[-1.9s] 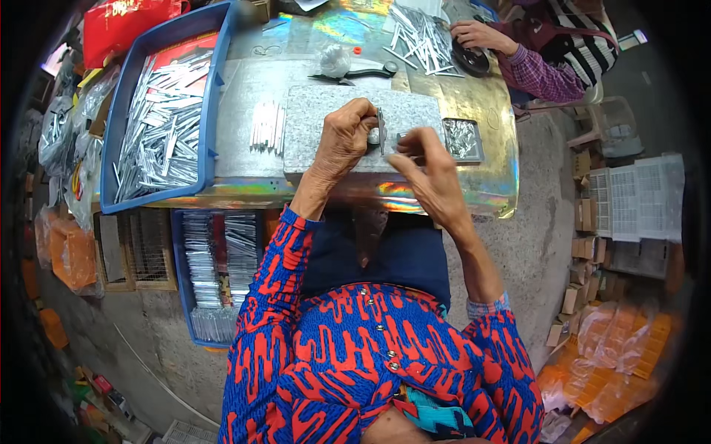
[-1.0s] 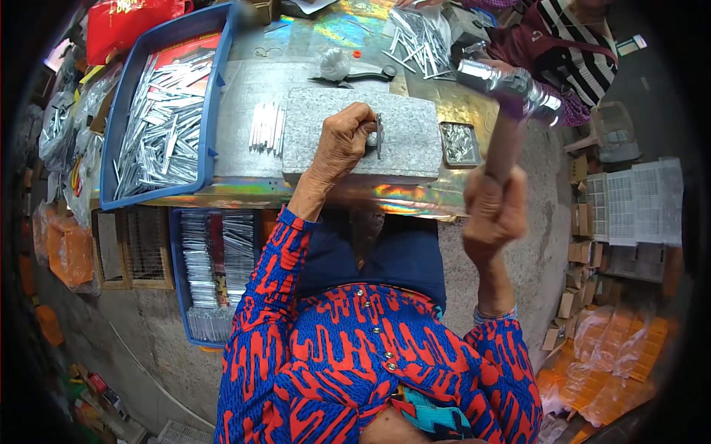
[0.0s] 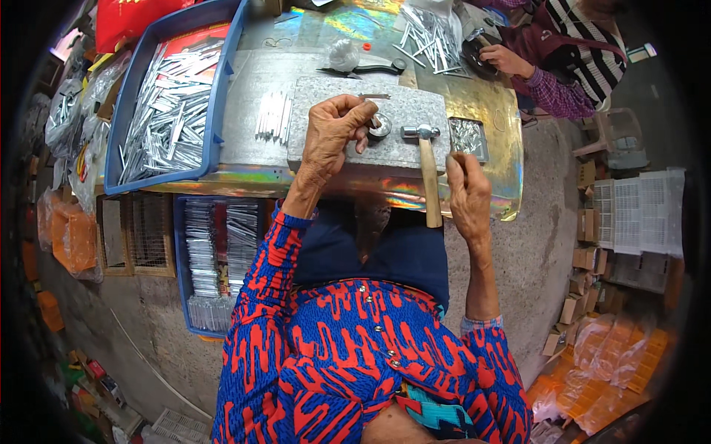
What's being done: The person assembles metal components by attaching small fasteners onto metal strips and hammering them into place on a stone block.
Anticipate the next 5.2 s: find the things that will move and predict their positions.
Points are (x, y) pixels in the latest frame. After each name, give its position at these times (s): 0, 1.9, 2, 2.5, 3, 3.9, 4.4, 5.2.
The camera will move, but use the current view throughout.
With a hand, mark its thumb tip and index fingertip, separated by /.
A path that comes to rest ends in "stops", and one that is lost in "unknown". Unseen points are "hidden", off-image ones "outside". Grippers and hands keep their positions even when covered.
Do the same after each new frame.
thin metal strip: hidden hidden hidden hidden hidden (218, 106) (347, 111) (372, 127)
left hand: (371, 106)/(371, 111) (196, 120)/(197, 119) (168, 140)/(169, 137) (166, 150)/(165, 151) (162, 150)/(156, 154) (229, 108)/(231, 106) (366, 123)/(366, 121) (377, 128)/(384, 130)
right hand: (447, 162)/(452, 163) (475, 164)/(465, 157) (476, 162)/(468, 155) (475, 159)/(467, 155) (473, 139)/(468, 135) (464, 137)/(467, 139) (468, 135)/(467, 141) (404, 150)/(401, 155)

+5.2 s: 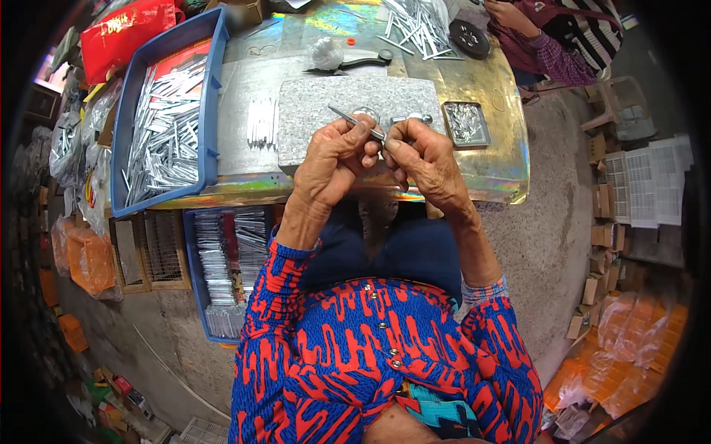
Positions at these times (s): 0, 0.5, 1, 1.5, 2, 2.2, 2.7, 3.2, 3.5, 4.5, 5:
wooden-handled ball-peen hammer: (416, 120) (416, 120) (416, 120) (416, 120) (416, 120) (416, 120) (416, 120) (416, 120) (416, 120) (435, 124) (440, 116)
thin metal strip: (355, 122) (360, 125) (350, 123) (342, 119) (339, 92) (342, 89) (359, 86) (368, 91) (364, 105) (372, 120) (372, 119)
left hand: (361, 122)/(369, 123) (361, 128)/(375, 122) (369, 139)/(372, 134) (367, 132)/(371, 129) (353, 100)/(358, 101) (355, 99)/(359, 100) (364, 103)/(367, 103) (365, 108)/(367, 103) (364, 110)/(364, 104) (367, 111)/(373, 106) (367, 109)/(371, 106)
right hand: (390, 141)/(389, 147) (393, 144)/(390, 152) (392, 152)/(394, 164) (384, 144)/(388, 148) (388, 135)/(379, 134) (401, 137)/(392, 134) (400, 129)/(393, 126) (375, 77)/(368, 98) (371, 102)/(370, 105) (441, 154)/(440, 146) (437, 142)/(445, 144)

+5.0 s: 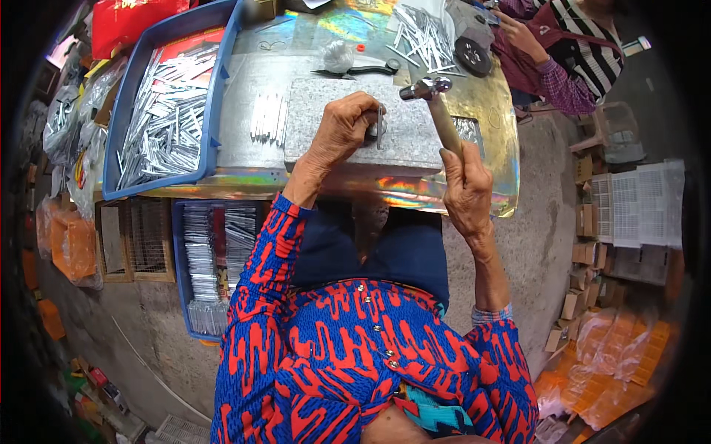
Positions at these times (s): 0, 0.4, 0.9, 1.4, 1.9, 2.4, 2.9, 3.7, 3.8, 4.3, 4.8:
wooden-handled ball-peen hammer: (447, 130) (427, 161) (427, 168) stops
thin metal strip: (379, 127) (367, 104) (392, 109) (421, 141) hidden hidden hidden hidden hidden hidden hidden
thin metal strip: hidden hidden hidden hidden hidden hidden hidden (232, 114) (256, 116) (341, 132) (359, 122)
left hand: (375, 116)/(380, 113) (371, 108)/(373, 105) (388, 120)/(386, 126) (405, 171)/(398, 172) (274, 118)/(269, 119) (217, 105)/(216, 106) (192, 126)/(184, 118) (232, 116)/(233, 110) (258, 119)/(259, 113) (348, 140)/(345, 131) (368, 127)/(366, 124)
right hand: (441, 154)/(448, 156) (434, 173)/(425, 189) (413, 130)/(409, 110) (446, 119)/(416, 126) (447, 142)/(434, 131) (464, 153)/(455, 143) (475, 143)/(470, 138) (461, 134)/(463, 135) (460, 133)/(462, 135) (468, 136)/(465, 138) (457, 137)/(452, 130)

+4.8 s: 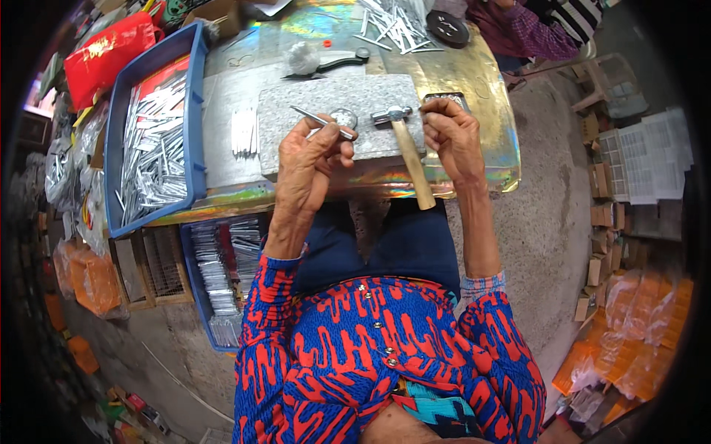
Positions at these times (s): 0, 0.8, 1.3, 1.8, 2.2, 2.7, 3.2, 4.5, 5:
wooden-handled ball-peen hammer: (409, 153) (409, 153) (409, 153) (409, 153) (409, 153) (409, 153) (409, 153) (409, 153) (408, 130)
thin metal strip: (322, 122) (323, 130) (317, 132) (313, 132) (308, 119) (316, 91) (330, 87) (346, 118) (347, 122)
left hand: (332, 125)/(331, 122) (329, 130)/(337, 129) (334, 141)/(338, 135) (333, 141)/(336, 135) (329, 123)/(331, 121) (329, 99)/(333, 101) (338, 101)/(341, 102) (341, 107)/(344, 106) (344, 108)/(345, 108)
right hand: (434, 116)/(427, 109) (363, 144)/(359, 133) (365, 155)/(361, 140) (364, 153)/(361, 141) (358, 142)/(359, 126) (392, 137)/(390, 120) (402, 133)/(400, 120) (381, 139)/(396, 127) (412, 153)/(412, 150)

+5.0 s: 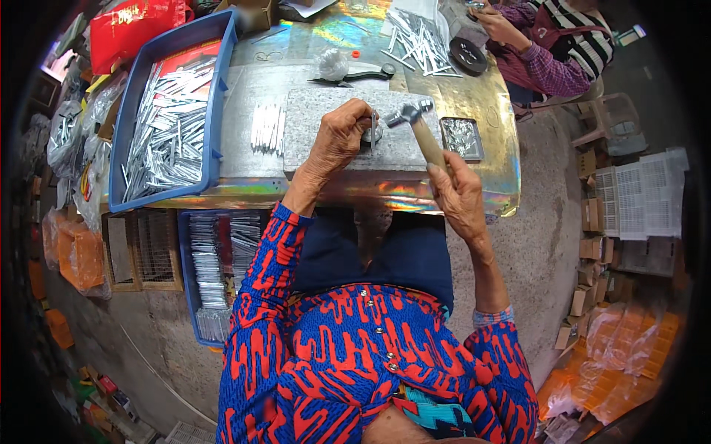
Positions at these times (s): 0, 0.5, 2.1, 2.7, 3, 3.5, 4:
wooden-handled ball-peen hammer: (430, 148) (428, 132) hidden (424, 172) stops
thin metal strip: (373, 132) (376, 132) (409, 155) hidden hidden hidden hidden
left hand: (372, 119)/(373, 118) (372, 119)/(373, 117) (397, 189)/(392, 193) (259, 130)/(254, 132) (238, 126)/(236, 124) (195, 161)/(194, 161) (199, 157)/(190, 150)
right hand: (431, 169)/(430, 167) (431, 161)/(439, 148) (431, 128)/(403, 148) (450, 149)/(439, 139) (451, 152)/(442, 142) (455, 153)/(448, 147) (469, 140)/(466, 136)

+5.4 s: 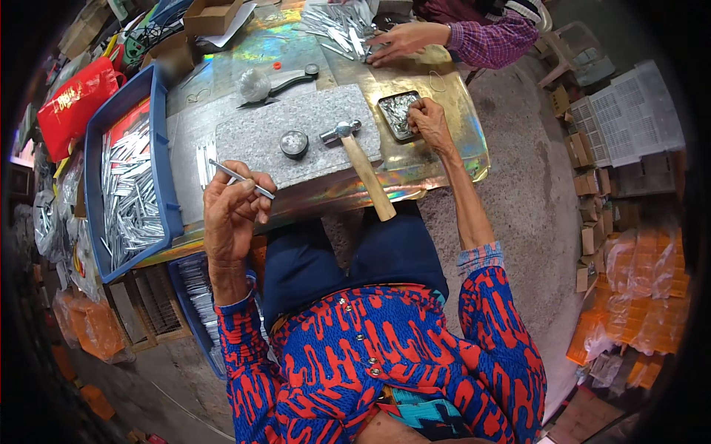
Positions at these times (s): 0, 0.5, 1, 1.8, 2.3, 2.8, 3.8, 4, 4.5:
thin metal strip: (241, 179) (272, 168) (287, 172) (280, 152) (283, 156) (282, 158) (265, 152) (263, 148) (264, 120)
left hand: (246, 182)/(244, 174) (279, 172)/(280, 165) (297, 178)/(297, 169) (288, 154)/(293, 148) (288, 154)/(291, 149) (293, 156)/(291, 151) (291, 149)/(286, 148) (288, 145)/(284, 145) (278, 124)/(278, 123)
right hand: (409, 110)/(411, 113) (408, 112)/(409, 114) (408, 110)/(410, 112) (376, 116)/(373, 114) (320, 148)/(320, 149) (319, 153)/(326, 152) (309, 145)/(310, 152) (307, 145)/(306, 150) (304, 160)/(299, 142)

